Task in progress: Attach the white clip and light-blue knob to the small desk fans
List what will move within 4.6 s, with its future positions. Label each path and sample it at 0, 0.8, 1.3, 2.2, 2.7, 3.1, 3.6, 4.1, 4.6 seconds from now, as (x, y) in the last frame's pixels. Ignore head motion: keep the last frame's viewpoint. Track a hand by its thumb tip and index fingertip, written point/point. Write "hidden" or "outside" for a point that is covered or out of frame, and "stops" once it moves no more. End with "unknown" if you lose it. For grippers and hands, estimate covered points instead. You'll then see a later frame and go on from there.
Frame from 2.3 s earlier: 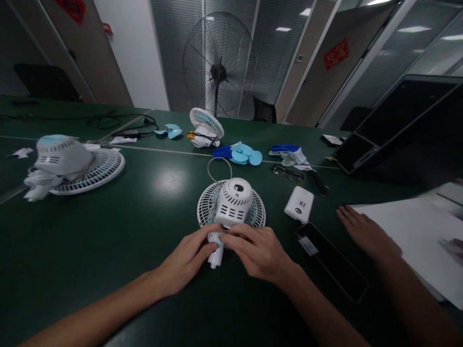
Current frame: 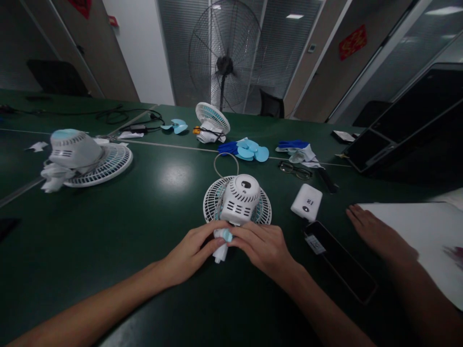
white desk fan with open motor top: (238, 200) (198, 170) (166, 145) stops
white desk fan with blue cap: (87, 158) (87, 158) (87, 158) (85, 157) (89, 163) (138, 175) (212, 194) (231, 197) (231, 197)
white plastic clip: (221, 249) (167, 184) (167, 160) stops
light-blue knob: (227, 235) (172, 179) (165, 152) stops
white plastic clip: (53, 182) (53, 182) (53, 182) (63, 185) (67, 186) (122, 203) (209, 229) (213, 247) (203, 231)
small white knob: hidden hidden hidden hidden hidden hidden (217, 233) (230, 241) (241, 225)
left hand: (223, 240)/(232, 230) (180, 181)/(175, 176) (135, 163)/(122, 147) (78, 174)/(72, 165) (81, 181)/(69, 176) unknown
right hand: (234, 240)/(232, 235) (232, 237)/(238, 252) (231, 237)/(237, 252) (231, 235)/(238, 250) (231, 234)/(237, 249) (222, 245)/(222, 247) (221, 258)/(222, 256) (232, 252)/(230, 238) (242, 232)/(241, 228)

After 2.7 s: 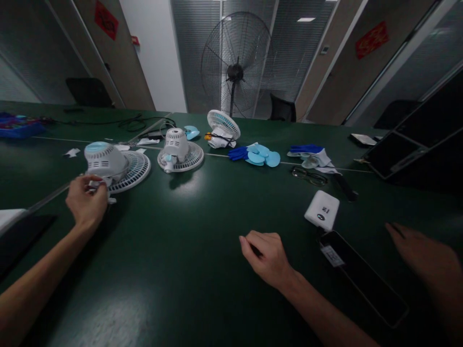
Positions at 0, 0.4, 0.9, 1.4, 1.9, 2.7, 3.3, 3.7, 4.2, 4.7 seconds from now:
white desk fan with blue cap: (114, 167) (156, 179) (224, 199) (243, 201) stops
white plastic clip: (98, 188) (144, 204) (222, 232) (225, 250) (216, 234) (226, 229) (236, 233) (235, 230) (235, 234) (232, 235)
small white knob: hidden hidden (228, 237) (241, 246) (252, 230) (246, 230) (245, 229) (244, 227) (243, 232) (238, 234)
right hand: (243, 239)/(248, 254) (233, 249)/(234, 252) (232, 262)/(233, 261) (243, 257)/(241, 243) (253, 238)/(253, 233) (248, 236)/(251, 233) (248, 235)/(247, 234) (249, 233)/(244, 231) (246, 237)/(243, 230) (244, 235)/(242, 239)

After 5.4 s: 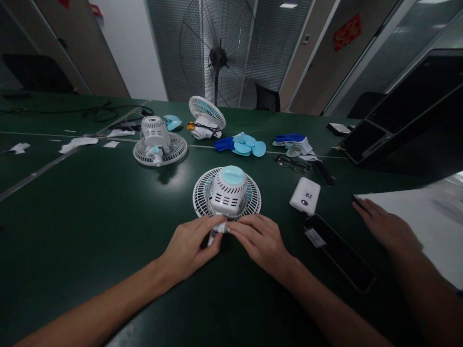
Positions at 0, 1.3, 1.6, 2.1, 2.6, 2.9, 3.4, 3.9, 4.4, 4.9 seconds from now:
right hand: (236, 231)/(228, 226) (228, 234)/(229, 227) (230, 231)/(230, 231) (234, 235)/(229, 225) (232, 234)/(228, 224) (231, 230)/(232, 236) (233, 234)/(228, 226) stops

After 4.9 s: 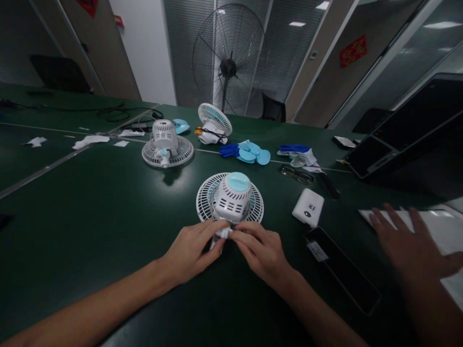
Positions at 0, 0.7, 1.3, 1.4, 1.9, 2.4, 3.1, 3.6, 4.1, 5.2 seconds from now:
right hand: (242, 238)/(232, 235) (239, 241)/(231, 235) (236, 241)/(232, 234) (237, 239)/(232, 233) (242, 238)/(233, 233) (234, 234)/(234, 241) (232, 237)/(231, 237) (236, 239)/(231, 233) stops

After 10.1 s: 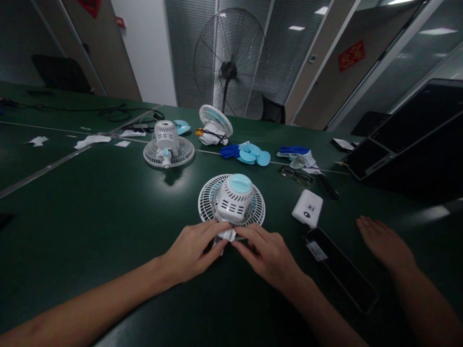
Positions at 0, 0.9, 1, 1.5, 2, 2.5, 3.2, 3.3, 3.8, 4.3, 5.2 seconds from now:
white desk fan with blue cap: (233, 200) (234, 201) (233, 201) (234, 201) (233, 201) (233, 201) (233, 202) (234, 201) (234, 201) (233, 201) (226, 209)
white plastic clip: (223, 236) (223, 236) (221, 237) (223, 237) (223, 238) (222, 238) (223, 238) (223, 238) (223, 238) (222, 238) (190, 224)
small white knob: (232, 235) (231, 234) (230, 236) (232, 235) (232, 235) (230, 237) (233, 235) (233, 235) (232, 235) (232, 236) (197, 222)
left hand: (224, 244)/(233, 229) (224, 243)/(233, 229) (224, 243)/(232, 231) (224, 243)/(233, 229) (224, 244)/(232, 231) (224, 243)/(232, 232) (224, 243)/(233, 231) (224, 244)/(232, 230) (224, 244)/(233, 230) (224, 244)/(233, 231) (193, 231)/(201, 219)
right hand: (237, 245)/(234, 233) (234, 240)/(231, 238) (232, 235)/(234, 247) (233, 242)/(234, 231) (232, 241)/(232, 237) (233, 233)/(230, 248) (231, 243)/(232, 239) (233, 241)/(234, 241) (232, 241)/(231, 234) (233, 238)/(233, 242) (247, 233)/(243, 253)

